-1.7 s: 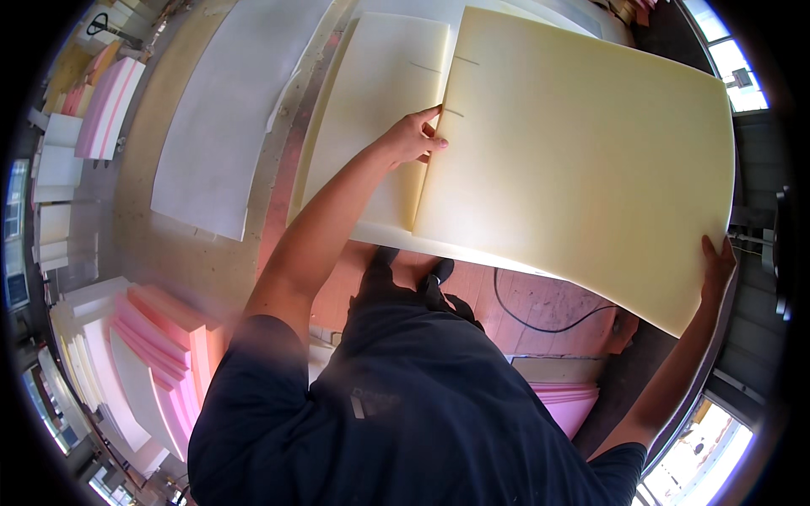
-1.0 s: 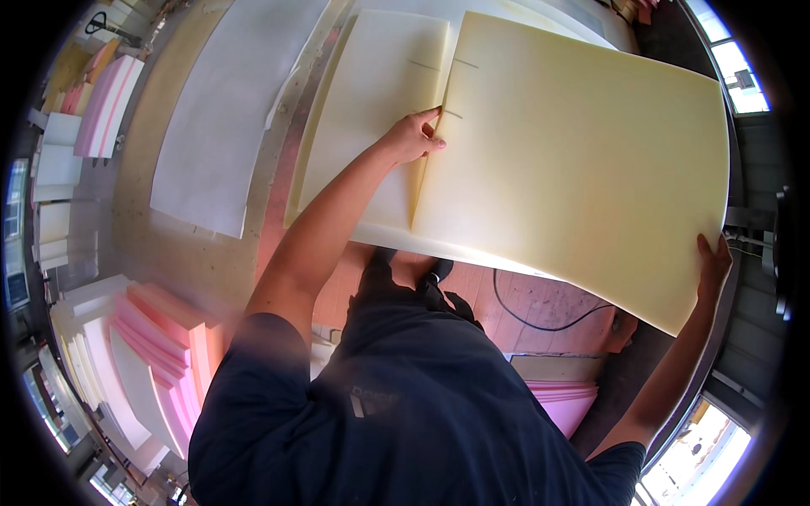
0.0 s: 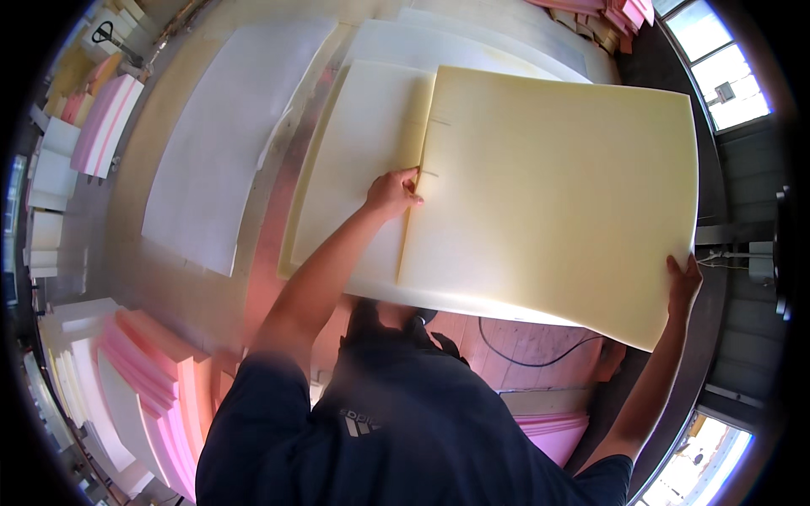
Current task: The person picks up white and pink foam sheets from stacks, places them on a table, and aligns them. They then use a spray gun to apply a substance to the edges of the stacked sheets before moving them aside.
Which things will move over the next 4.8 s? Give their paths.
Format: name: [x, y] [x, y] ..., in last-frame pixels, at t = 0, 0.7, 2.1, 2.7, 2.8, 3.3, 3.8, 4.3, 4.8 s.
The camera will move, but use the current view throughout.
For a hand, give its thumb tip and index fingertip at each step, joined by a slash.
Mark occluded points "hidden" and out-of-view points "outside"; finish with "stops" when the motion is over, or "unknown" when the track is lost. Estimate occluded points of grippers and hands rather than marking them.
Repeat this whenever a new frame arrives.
cream foam sheet with two pen marks: [557, 202] [550, 194] [558, 187] [555, 183] [557, 191] [564, 190] [560, 178] [543, 181] [541, 188]
left hand: [420, 203]/[419, 170] [420, 199]/[410, 168] [453, 176]/[427, 134] [451, 183]/[427, 140] [449, 176]/[424, 135] [426, 84]/[418, 65] [430, 72]/[430, 73] [426, 72]/[422, 73] [435, 79]/[426, 64]
right hand: [671, 258]/[678, 247] [664, 250]/[673, 238] [675, 259]/[681, 244] [674, 266]/[682, 256] [674, 268]/[682, 260] [677, 284]/[685, 273] [676, 290]/[685, 278] [667, 260]/[672, 252] [663, 257]/[668, 245]

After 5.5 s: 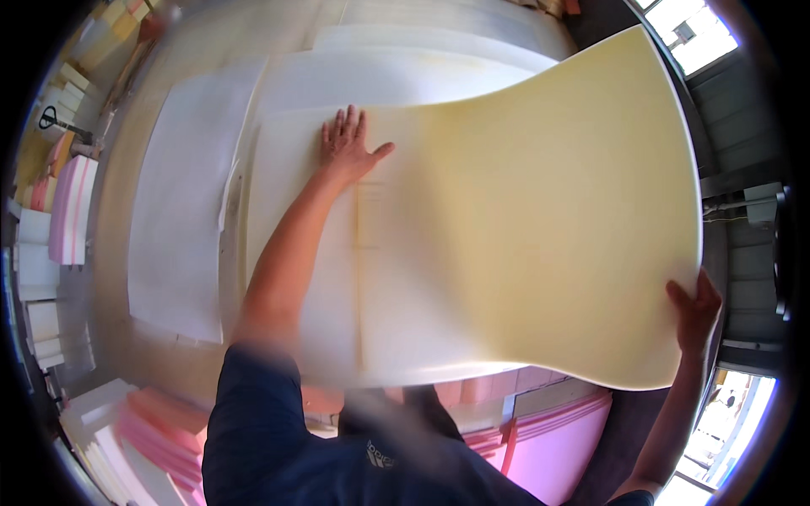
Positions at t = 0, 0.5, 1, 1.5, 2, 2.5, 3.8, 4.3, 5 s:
cream foam sheet with two pen marks: [519, 230] [509, 247] [516, 262] [534, 264] [555, 276] [510, 252] [480, 246] [488, 239] [480, 233]
left hand: [389, 153]/[359, 117] [383, 233]/[361, 188] [394, 329]/[371, 281] [380, 331]/[367, 287] [432, 373]/[433, 330] [437, 351]/[450, 331] [429, 366]/[435, 355] [547, 350]/[556, 322] [565, 334]/[568, 338]
right hand: [673, 286]/[679, 267] [682, 253]/[686, 232] [679, 236]/[679, 215] [669, 227]/[666, 219] [706, 218]/[704, 191] [652, 232]/[641, 221] [602, 253]/[599, 247] [594, 259]/[596, 258] [587, 261]/[589, 256]

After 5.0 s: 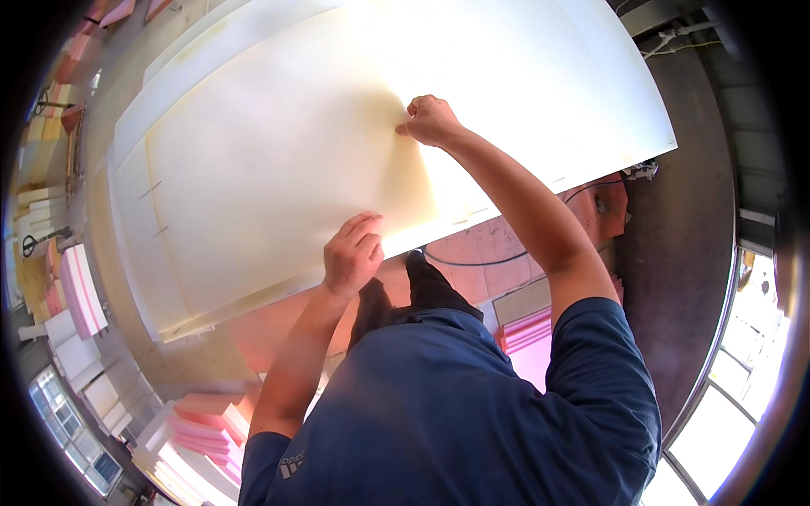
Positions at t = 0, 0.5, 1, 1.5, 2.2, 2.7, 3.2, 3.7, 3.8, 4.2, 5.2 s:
left hand: [371, 236]/[374, 241] [373, 239]/[373, 234] [334, 187]/[294, 156] [252, 213]/[215, 203] [214, 246]/[179, 242] [217, 270]/[183, 262] [170, 229]/[152, 223] [170, 225]/[153, 220] [171, 225]/[153, 220] [173, 228]/[153, 222] [210, 278]/[184, 277]
right hand: [402, 131]/[413, 123] [403, 137]/[414, 125] [378, 143]/[388, 108] [341, 73]/[364, 37] [164, 186]/[161, 151] [183, 241]/[171, 207] [184, 218]/[173, 193] [186, 246]/[172, 214] [186, 253]/[171, 219] [154, 162]/[161, 125] [386, 205]/[412, 160]

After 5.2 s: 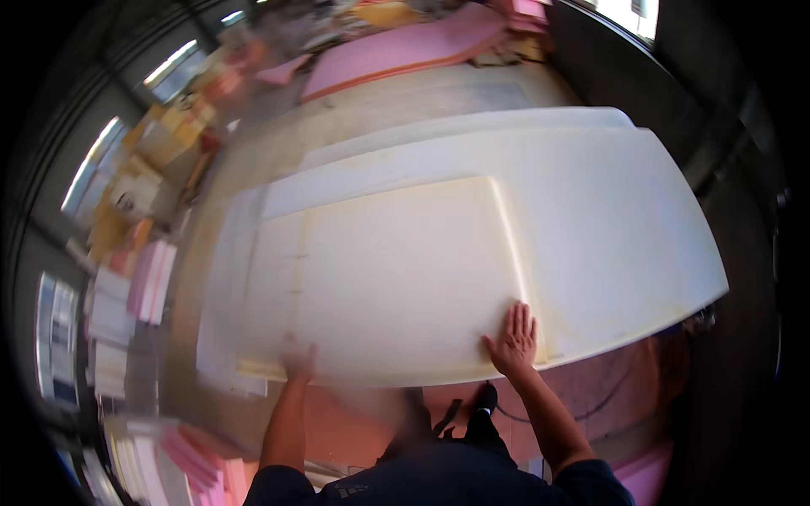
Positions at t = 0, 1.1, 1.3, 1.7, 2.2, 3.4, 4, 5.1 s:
left hand: [316, 344]/[291, 331] [347, 505]/[336, 503] [308, 464]/[304, 466] [314, 483]/[318, 490] [318, 498]/[329, 503] [284, 489]/[286, 488] unknown
right hand: [490, 336]/[518, 306] [395, 319]/[418, 291] [366, 295]/[393, 271] [254, 302]/[261, 287] [204, 414]/[202, 409] [183, 460]/[189, 457] unknown

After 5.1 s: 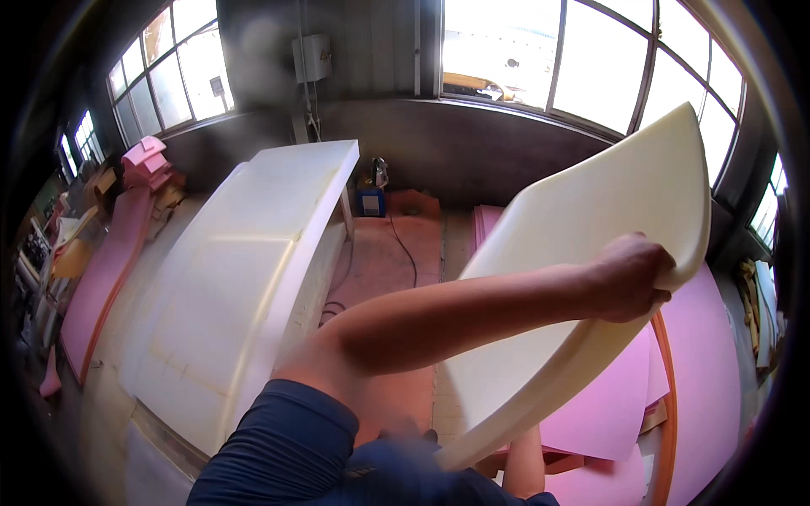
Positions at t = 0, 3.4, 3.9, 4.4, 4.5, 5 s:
plain cream foam sheet: [576, 272] [273, 157] [271, 160] stops
left hand: [663, 296]/[653, 284] [252, 229]/[244, 232] [252, 232]/[242, 239] [253, 235]/[241, 244] stops

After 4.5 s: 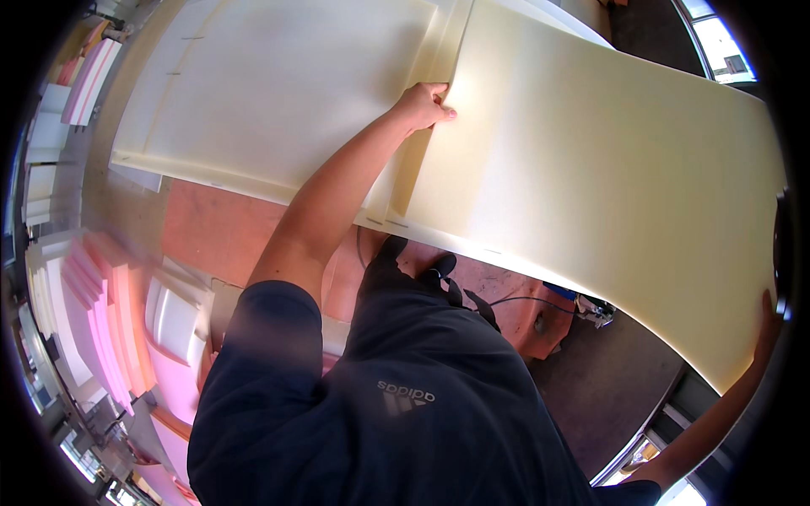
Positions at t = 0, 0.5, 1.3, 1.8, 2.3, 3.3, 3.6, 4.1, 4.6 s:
plain cream foam sheet: [597, 187] [593, 183] [598, 172] [606, 168] stops

